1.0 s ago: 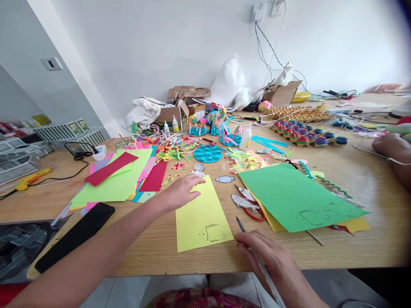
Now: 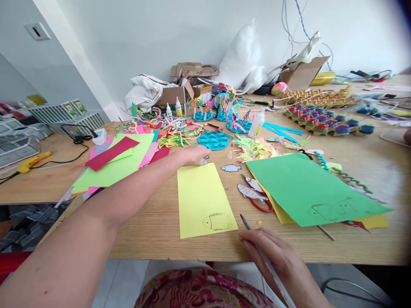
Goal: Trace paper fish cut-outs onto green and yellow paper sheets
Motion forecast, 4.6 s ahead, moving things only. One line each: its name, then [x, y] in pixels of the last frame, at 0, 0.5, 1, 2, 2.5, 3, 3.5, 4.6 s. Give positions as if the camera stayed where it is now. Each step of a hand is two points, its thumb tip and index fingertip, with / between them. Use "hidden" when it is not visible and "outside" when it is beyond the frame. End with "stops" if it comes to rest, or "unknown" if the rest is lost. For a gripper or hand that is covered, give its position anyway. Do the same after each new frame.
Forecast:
clear pen with black tip: [265, 260] [264, 261] [267, 259] [234, 237] [235, 238] [235, 236] [235, 237] [236, 242]
plump white paper fish cut-out: [203, 162] [201, 156] [195, 183] [191, 218] [193, 215] [195, 217] [195, 216] [225, 160]
left hand: [202, 164]/[205, 161] [207, 150]/[203, 154] [193, 184]/[199, 174] [190, 226]/[188, 215] [192, 222]/[191, 209] [191, 222]/[196, 211] [190, 221]/[195, 212] [219, 159]/[227, 156]
right hand: [247, 241]/[237, 238] [245, 241]/[237, 242] [248, 233]/[238, 232] [222, 222]/[215, 218] stops

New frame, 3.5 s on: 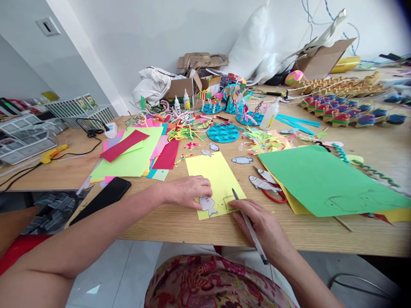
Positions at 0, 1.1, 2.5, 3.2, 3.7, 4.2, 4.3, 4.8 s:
clear pen with black tip: [249, 225] [249, 229] [283, 234] [251, 194] [245, 196] [245, 198] [245, 201] [243, 204]
plump white paper fish cut-out: [207, 204] [236, 152] [231, 153] stops
slim striped paper fish cut-out: [261, 184] [261, 184] [252, 171] [227, 189] [224, 188] [223, 189] [223, 191] [223, 194]
left hand: [202, 209]/[207, 201] [230, 151]/[238, 148] [244, 173]/[246, 169] [219, 187]/[220, 184] [214, 192]/[218, 187] [209, 234]/[218, 214] [208, 236]/[217, 216] [209, 206]/[218, 202]
right hand: [236, 210]/[228, 207] [236, 212]/[228, 208] [261, 209]/[255, 205] [241, 188]/[232, 183] [240, 188]/[229, 187] [241, 193]/[230, 189] [242, 195]/[231, 192] [242, 197]/[229, 196]

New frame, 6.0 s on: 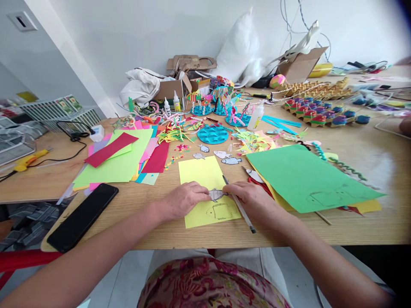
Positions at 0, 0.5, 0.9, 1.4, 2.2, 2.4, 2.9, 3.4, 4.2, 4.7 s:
clear pen with black tip: [238, 203] [241, 204] [258, 194] [234, 197] [228, 198] [228, 199] [231, 198] [229, 200] [243, 203] [242, 203]
left hand: [203, 198]/[212, 200] [210, 192]/[215, 198] [211, 195]/[216, 198] [209, 192]/[212, 199] [207, 189]/[209, 197] [207, 190]/[208, 197] [207, 191]/[209, 198] [207, 192]/[208, 198] [212, 195]/[214, 198] [213, 194]/[215, 202]
right hand: [231, 192]/[221, 194] [229, 195]/[224, 197] [233, 192]/[230, 194] [217, 198]/[213, 200] [211, 196]/[211, 198] [212, 197]/[211, 199] [213, 197]/[213, 200] [212, 198]/[211, 200] [223, 202]/[222, 206] [224, 202]/[223, 206]

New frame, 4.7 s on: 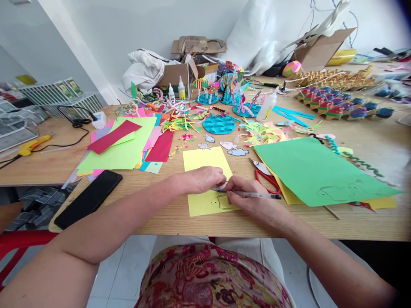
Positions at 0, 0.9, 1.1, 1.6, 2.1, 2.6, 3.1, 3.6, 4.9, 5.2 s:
clear pen with black tip: [249, 194] [253, 196] [255, 195] [256, 193] [252, 194] [252, 194] [254, 193] [255, 193] [256, 192] [256, 185]
right hand: [230, 193]/[229, 197] [235, 195]/[234, 199] [236, 195]/[235, 198] [238, 193]/[236, 197] [234, 194]/[233, 197] [234, 193]/[233, 196] [237, 194]/[236, 197] [237, 194]/[235, 197] [238, 191]/[236, 193] [239, 189]/[236, 191]

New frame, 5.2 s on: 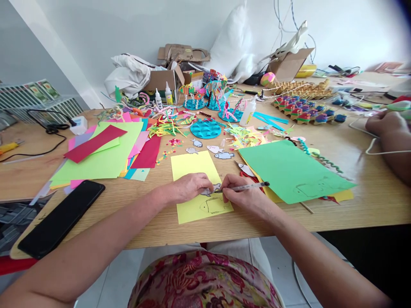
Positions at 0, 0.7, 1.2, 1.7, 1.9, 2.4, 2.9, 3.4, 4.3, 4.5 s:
right hand: [226, 192]/[224, 194] [228, 187]/[226, 189] [226, 189]/[226, 190] [230, 189]/[230, 191] [232, 190]/[231, 191] [234, 188]/[233, 190] [230, 186]/[230, 189] stops

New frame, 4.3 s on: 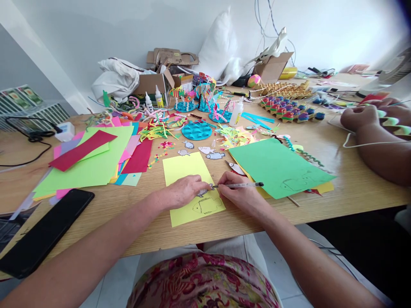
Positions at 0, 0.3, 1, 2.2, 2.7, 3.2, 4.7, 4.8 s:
clear pen with black tip: [237, 186] [237, 185] [233, 183] [225, 182] [221, 182] [221, 184] [218, 180] [217, 180]
left hand: [199, 189]/[210, 191] [200, 189]/[210, 191] [200, 190]/[209, 191] [199, 195]/[206, 193] [198, 196]/[207, 194] [196, 196]/[207, 193] [193, 198]/[203, 194] [193, 200]/[202, 195]
right hand: [220, 186]/[220, 189] [221, 186]/[220, 188] [218, 184]/[217, 186] [212, 184]/[210, 186] [208, 185]/[206, 187] [210, 185]/[208, 187] [204, 185]/[204, 187] [205, 185]/[204, 187]

